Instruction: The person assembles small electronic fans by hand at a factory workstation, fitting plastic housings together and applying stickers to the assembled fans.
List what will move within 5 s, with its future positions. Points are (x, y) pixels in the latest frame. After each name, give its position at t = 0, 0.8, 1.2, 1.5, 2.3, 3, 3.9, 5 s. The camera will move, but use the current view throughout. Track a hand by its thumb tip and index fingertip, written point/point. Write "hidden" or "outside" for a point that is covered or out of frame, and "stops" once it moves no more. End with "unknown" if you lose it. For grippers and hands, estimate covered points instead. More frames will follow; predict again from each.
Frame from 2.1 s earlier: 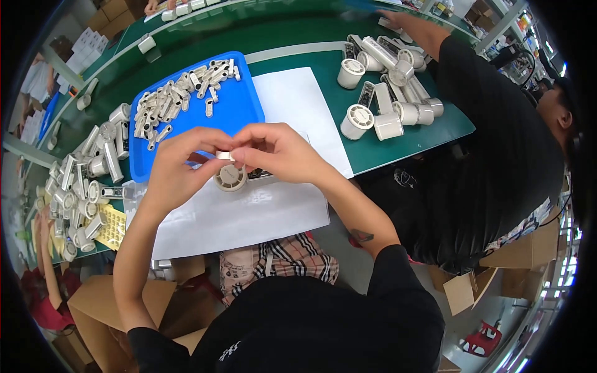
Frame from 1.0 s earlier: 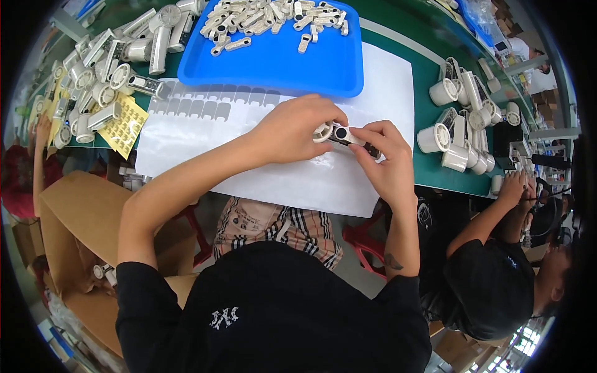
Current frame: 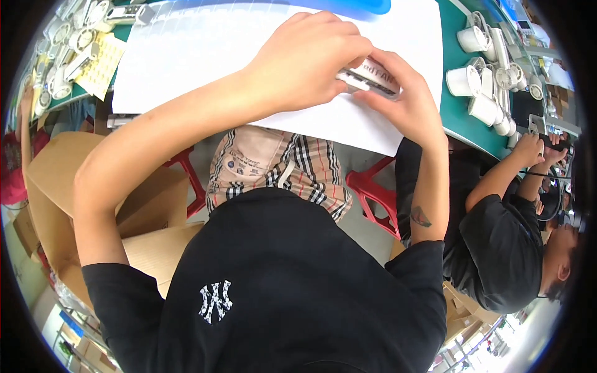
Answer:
white handheld fan: (364, 76) (355, 70) (349, 70) (339, 70) (332, 74) (341, 66) (348, 63) (171, 2)
white handheld fan: hidden hidden hidden hidden (486, 31) (489, 33) (441, 14) (441, 14)
white handheld fan: (501, 58) (501, 58) (501, 58) (501, 58) (501, 58) (501, 58) (487, 57) outside
left hand: (344, 73)/(357, 56) (323, 75)/(339, 44) (329, 80)/(350, 52) (320, 82)/(336, 51) (321, 87)/(335, 55) (329, 78)/(345, 46) (337, 75)/(350, 42) outside
right hand: (362, 92)/(366, 50) (369, 86)/(383, 48) (528, 116)/(525, 108) (509, 55)/(517, 61) (478, 36)/(488, 41) (483, 35)/(487, 37) (475, 52)/(488, 55) (373, 27)/(363, 6)

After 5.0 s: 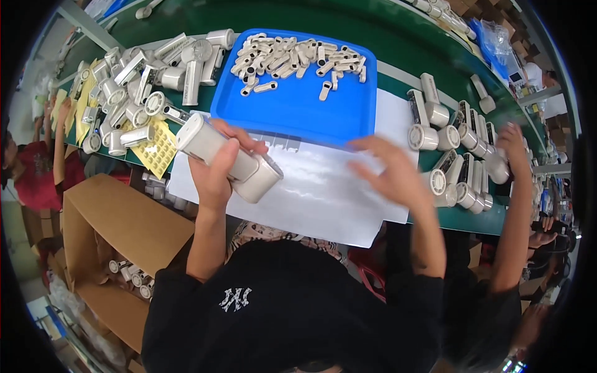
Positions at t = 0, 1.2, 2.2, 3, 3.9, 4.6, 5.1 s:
white handheld fan: (229, 157) (254, 143) (292, 165) (320, 184) stops
gray sticker: hidden hidden (367, 162) (320, 190) (321, 188) (318, 187) (316, 186)
left hand: (229, 146)/(232, 127) (283, 150)/(282, 137) (321, 182)/(316, 158) (331, 197)/(324, 180) stops
right hand: (356, 165)/(352, 144) (301, 157)/(298, 142) (372, 164)/(380, 157) (324, 190)/(348, 127) (326, 187)/(344, 127) stops

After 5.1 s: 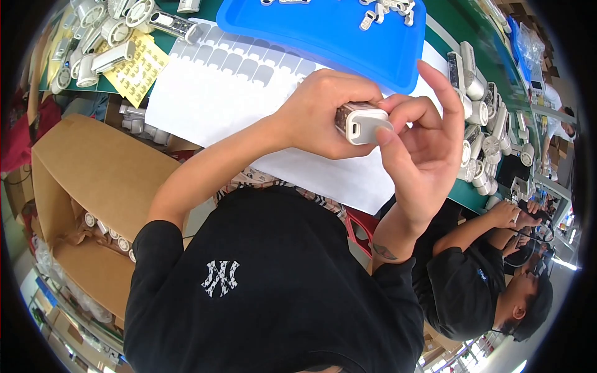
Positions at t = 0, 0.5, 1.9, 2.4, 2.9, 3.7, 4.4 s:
white handheld fan: (458, 82) (458, 82) (458, 82) (458, 82) (463, 93) (439, 107) (389, 135)
small white button plate: outside outside outside outside outside (293, 1) (430, 148)
right hand: (379, 132)/(418, 65) (379, 132)/(418, 65) (431, 147)/(432, 133) (427, 172)/(430, 161) (452, 107)/(474, 99) (369, 169)/(365, 157) (415, 148)/(416, 118)

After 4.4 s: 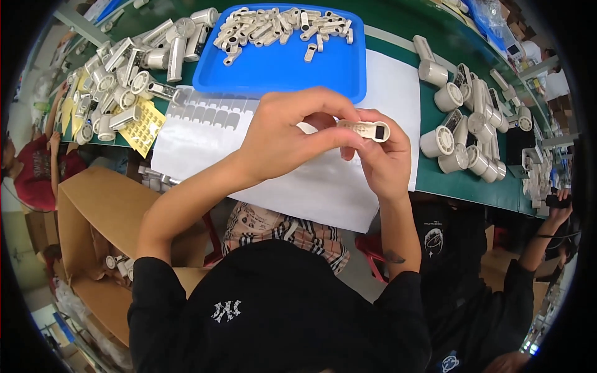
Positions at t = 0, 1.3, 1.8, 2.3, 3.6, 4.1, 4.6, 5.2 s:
white handheld fan: (312, 130) (319, 134) (321, 137) (319, 140) (321, 151) (323, 154) (330, 144) (336, 149)
small white button plate: (366, 131) (329, 132) (328, 133) (326, 134) (325, 151) (323, 157) (325, 141) (329, 147)
left hand: (348, 143)/(353, 118) (307, 144)/(319, 125) (315, 142)/(320, 122) (314, 144)/(321, 122) (312, 151)/(313, 140) (313, 156)/(314, 137) (317, 146)/(317, 115) (313, 152)/(323, 129)
right hand: (356, 138)/(348, 112) (341, 141)/(334, 126) (341, 139)/(332, 126) (341, 137)/(332, 126) (330, 159)/(332, 130) (322, 164)/(325, 131) (329, 152)/(334, 122) (331, 159)/(332, 128)

